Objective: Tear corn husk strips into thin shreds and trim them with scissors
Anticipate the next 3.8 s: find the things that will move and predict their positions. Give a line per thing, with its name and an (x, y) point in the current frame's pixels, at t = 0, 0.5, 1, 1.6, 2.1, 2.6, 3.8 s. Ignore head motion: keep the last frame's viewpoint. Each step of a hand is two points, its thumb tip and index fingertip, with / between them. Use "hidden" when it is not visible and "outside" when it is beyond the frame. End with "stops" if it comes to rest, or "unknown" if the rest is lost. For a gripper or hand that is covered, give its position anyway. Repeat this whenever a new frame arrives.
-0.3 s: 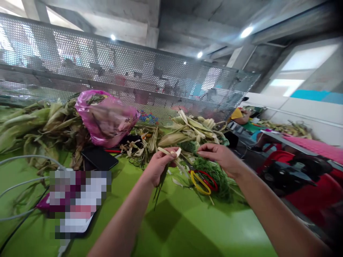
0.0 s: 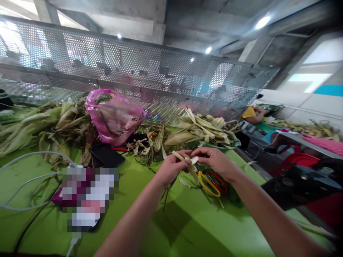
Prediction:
pale corn husk strip bundle: (186, 161) (176, 156) (163, 146) (161, 145) stops
red and yellow handled scissors: (207, 181) (207, 181) (207, 181) (204, 177) (218, 186) hidden (218, 180)
left hand: (195, 161)/(192, 162) (184, 154)/(181, 154) (167, 142)/(163, 142) (165, 143)/(162, 143) stops
right hand: (192, 158)/(191, 157) (193, 157)/(192, 157) (219, 163)/(218, 165) (213, 182)/(205, 174) (221, 193)/(208, 177) unknown

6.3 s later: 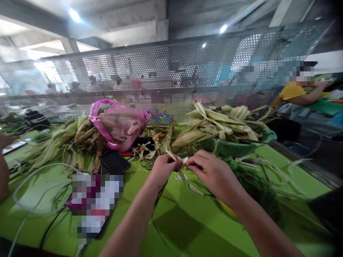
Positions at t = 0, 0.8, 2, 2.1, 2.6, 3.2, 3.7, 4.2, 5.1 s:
pale corn husk strip bundle: (178, 161) (179, 160) (183, 167) (181, 164) (175, 160) (177, 167) (176, 160) (181, 168) (177, 160)
left hand: (184, 161)/(182, 162) (186, 161)/(183, 159) (189, 171)/(187, 168) (187, 166)/(185, 164) (182, 160)/(179, 160) (188, 176)/(187, 174) (184, 160)/(179, 160) (186, 177)/(186, 176) (181, 162)/(181, 162)
right hand: (190, 164)/(188, 167) (189, 161)/(189, 161) (188, 162)/(189, 164) (187, 161)/(188, 162) (187, 163)/(182, 164) (189, 165)/(187, 168) (188, 164)/(184, 165) (190, 168)/(190, 172) (188, 163)/(184, 166)

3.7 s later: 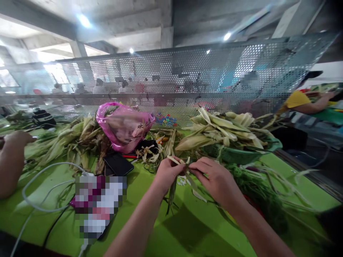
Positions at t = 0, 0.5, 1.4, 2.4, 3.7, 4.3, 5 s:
pale corn husk strip bundle: (181, 164) (185, 173) (181, 164) (186, 167) (191, 164) (191, 167) (189, 168)
left hand: (188, 165)/(184, 165) (190, 182)/(190, 181) (185, 167)/(186, 167) (190, 165)/(189, 162) (187, 172)/(195, 160) (192, 167)/(194, 163) (188, 168)/(188, 167)
right hand: (193, 169)/(188, 170) (194, 173)/(194, 177) (192, 168)/(189, 171) (194, 166)/(191, 166) (196, 163)/(194, 163) (194, 167)/(193, 166) (191, 166)/(192, 167)

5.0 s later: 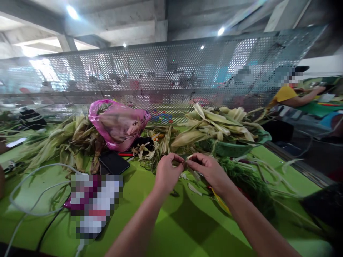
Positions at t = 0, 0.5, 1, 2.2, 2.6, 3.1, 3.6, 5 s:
pale corn husk strip bundle: (184, 163) (185, 161) (186, 162) (185, 164) (182, 170) (183, 172) (182, 172) (178, 173)
left hand: (183, 163)/(183, 162) (187, 162)/(185, 158) (184, 164)/(188, 162) (186, 161)/(185, 161) (183, 165)/(185, 165) (181, 171)/(183, 169) (185, 175)/(186, 173) (178, 166)/(178, 163)
right hand: (186, 161)/(186, 162) (187, 160)/(186, 159) (190, 157)/(190, 163) (187, 162)/(187, 163) (189, 167)/(190, 168) (185, 166)/(192, 169) (184, 164)/(187, 169) (185, 168)/(184, 169)

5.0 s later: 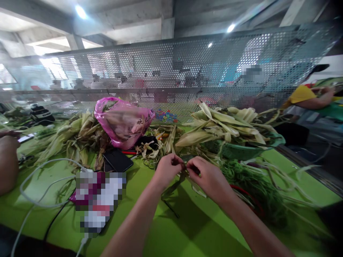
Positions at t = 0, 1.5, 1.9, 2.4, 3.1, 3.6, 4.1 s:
pale corn husk strip bundle: (182, 173) (186, 169) (186, 170) (187, 171) (189, 168) (185, 172) (186, 173)
left hand: (182, 167)/(183, 164) (183, 163)/(188, 162) (185, 164)/(189, 163) (185, 162)/(184, 162) (188, 160)/(185, 161) (185, 164)/(182, 161) (186, 167)/(187, 165)
right hand: (190, 169)/(188, 170) (190, 163)/(189, 162) (190, 165)/(187, 163) (194, 163)/(193, 164) (196, 164)/(196, 165) (193, 165)/(190, 166) (193, 165)/(191, 166)

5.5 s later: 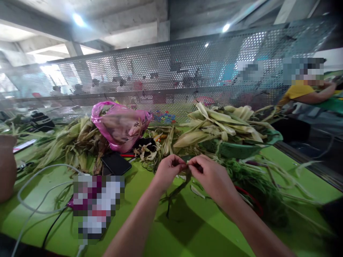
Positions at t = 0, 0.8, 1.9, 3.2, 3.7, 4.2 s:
left hand: (190, 165)/(183, 164) (185, 169)/(182, 165) (182, 168)/(187, 166) (183, 164)/(189, 164) stops
right hand: (193, 165)/(190, 167) (191, 166)/(187, 165) (192, 168)/(190, 168) (190, 165)/(187, 163) (190, 163)/(189, 163) (192, 165)/(186, 161)

